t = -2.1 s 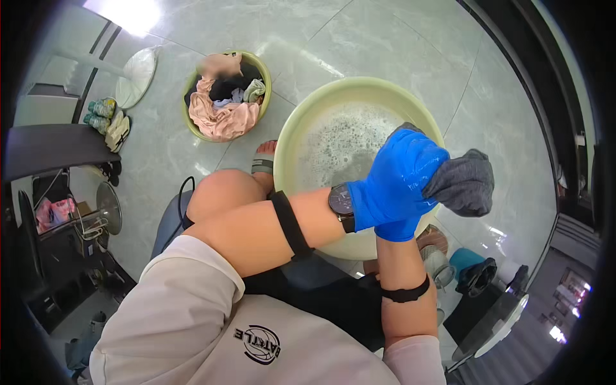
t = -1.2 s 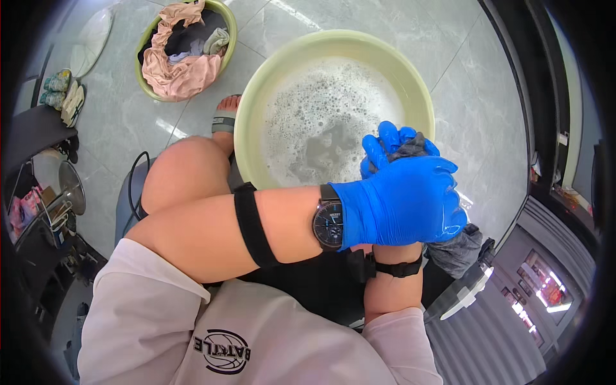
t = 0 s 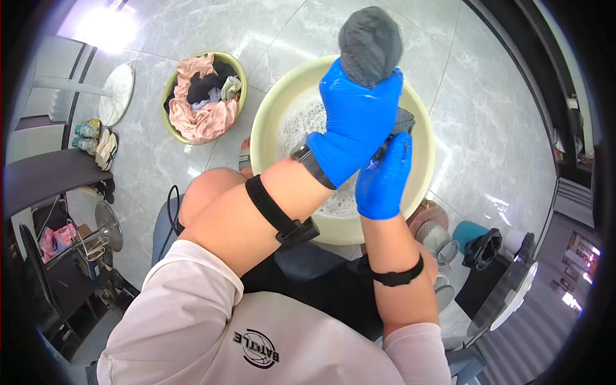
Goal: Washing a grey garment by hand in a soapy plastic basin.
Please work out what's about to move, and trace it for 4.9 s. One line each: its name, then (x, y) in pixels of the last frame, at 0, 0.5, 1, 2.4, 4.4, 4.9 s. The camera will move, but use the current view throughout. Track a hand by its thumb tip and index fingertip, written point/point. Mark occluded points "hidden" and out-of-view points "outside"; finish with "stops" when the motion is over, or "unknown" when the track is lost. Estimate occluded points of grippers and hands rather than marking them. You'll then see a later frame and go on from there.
grey garment: (372, 53) (429, 135) (426, 202) (411, 142) (405, 139) (405, 186)
left hand: (401, 76)/(387, 69) (429, 165)/(431, 122) (394, 198)/(399, 178) (378, 194)/(386, 158) (393, 127)/(397, 112) (382, 108)/(394, 78)
right hand: (403, 133)/(387, 115) (408, 130)/(392, 114) (379, 139)/(360, 132) (447, 113)/(433, 99) (418, 138)/(423, 111) (502, 170)/(490, 136)

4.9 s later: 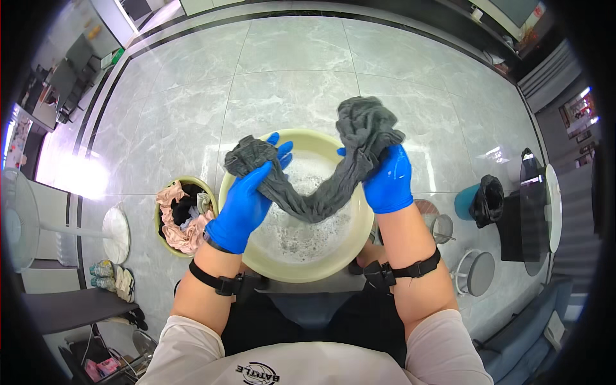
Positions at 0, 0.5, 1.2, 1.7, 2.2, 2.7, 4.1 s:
grey garment: (320, 202) (286, 150) (213, 49) (163, 178) (267, 164) (302, 171) (266, 98)
left hand: (265, 165)/(273, 140) (144, 140)/(176, 107) unknown
right hand: (389, 134)/(364, 121) (407, 126)/(397, 106) (300, 160)/(306, 109) (196, 171)/(229, 137) (352, 45)/(295, 49) (334, 26)/(299, 60) outside

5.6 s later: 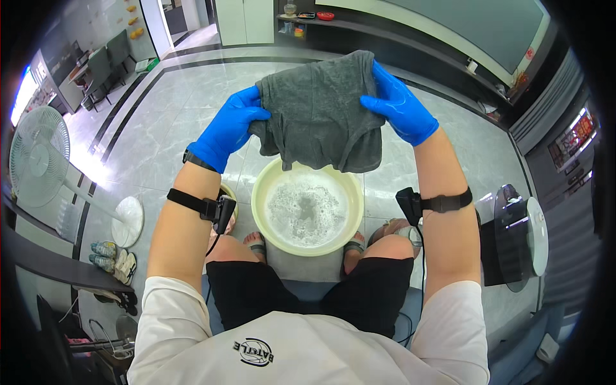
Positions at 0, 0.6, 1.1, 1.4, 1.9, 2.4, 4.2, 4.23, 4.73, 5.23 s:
grey garment: (318, 114) (324, 118) (315, 129) (324, 126) (324, 118) (298, 162) (274, 187) (275, 187) (268, 195) (287, 200)
left hand: (268, 114)/(281, 90) (276, 101)/(287, 101) (281, 98)/(288, 92) (288, 115)/(290, 105) (301, 140)/(311, 153) (277, 156)/(292, 161) (305, 186)/(295, 164) (304, 185)/(295, 163) (314, 190)/(304, 180) (318, 201)/(308, 186)
right hand: (362, 99)/(362, 63) (370, 104)/(376, 74) (355, 127)/(375, 81) (366, 131)/(374, 100) (325, 128)/(330, 106) (285, 208)/(278, 182) (329, 214)/(326, 218) (331, 214)/(327, 218) (317, 225)/(312, 228) (337, 184)/(351, 166)

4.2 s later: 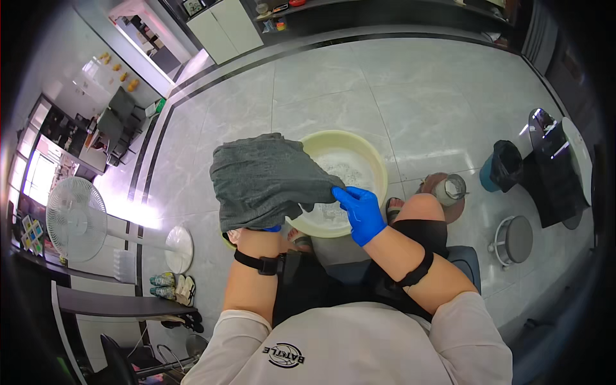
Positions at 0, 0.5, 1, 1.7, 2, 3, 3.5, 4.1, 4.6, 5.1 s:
grey garment: (269, 180) (265, 189) (280, 189) (291, 180) (301, 172) (290, 152) (290, 171) (301, 175) (276, 91) (273, 42)
left hand: (295, 169)/(280, 152) (299, 172)/(287, 165) (311, 181)/(297, 170) (303, 179)/(292, 165) (318, 183)/(308, 157) (283, 154)/(307, 145) (288, 178)/(302, 163) (331, 173)/(321, 167) (286, 86)/(269, 82) (285, 42)/(266, 35)
right hand: (335, 190)/(334, 195) (329, 205)/(327, 209) (328, 158)/(339, 136) (314, 153)/(312, 155) (316, 138)/(316, 126) (315, 159)/(307, 150) (320, 186)/(296, 173) (332, 211)/(317, 194) (283, 315)/(262, 305) (253, 307)/(235, 287)

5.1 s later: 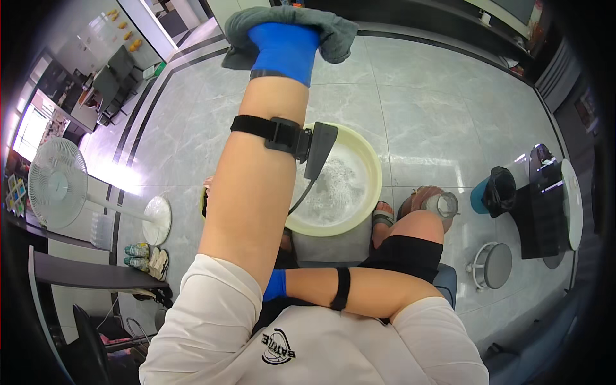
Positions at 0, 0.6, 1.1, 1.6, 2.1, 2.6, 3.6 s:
grey garment: (294, 19) (318, 25) (284, 110) (292, 144) (312, 153) (314, 154) (326, 168)
left hand: (307, 21)/(287, 10) (312, 18)/(292, 10) (298, 106)/(285, 99) (307, 143)/(300, 124) (315, 156)/(308, 135) (322, 154)/(316, 136) (340, 181)/(349, 169)
right hand: (228, 299)/(211, 276) (288, 245)/(286, 235) (362, 309)/(362, 302) (349, 203)/(348, 189) (351, 140)/(348, 134) (357, 135)/(377, 124) outside

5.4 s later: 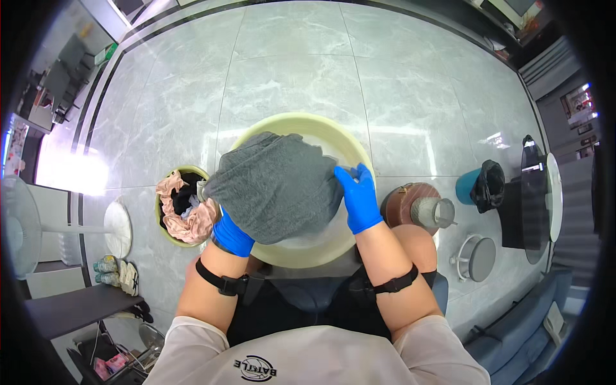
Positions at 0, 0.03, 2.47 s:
grey garment: (275, 186) (276, 186) (263, 163)
left hand: (291, 178)/(290, 154) (291, 176)/(290, 152) (287, 166)/(280, 137)
right hand: (340, 170)/(348, 156) (340, 167)/(354, 155) (299, 213)/(289, 182)

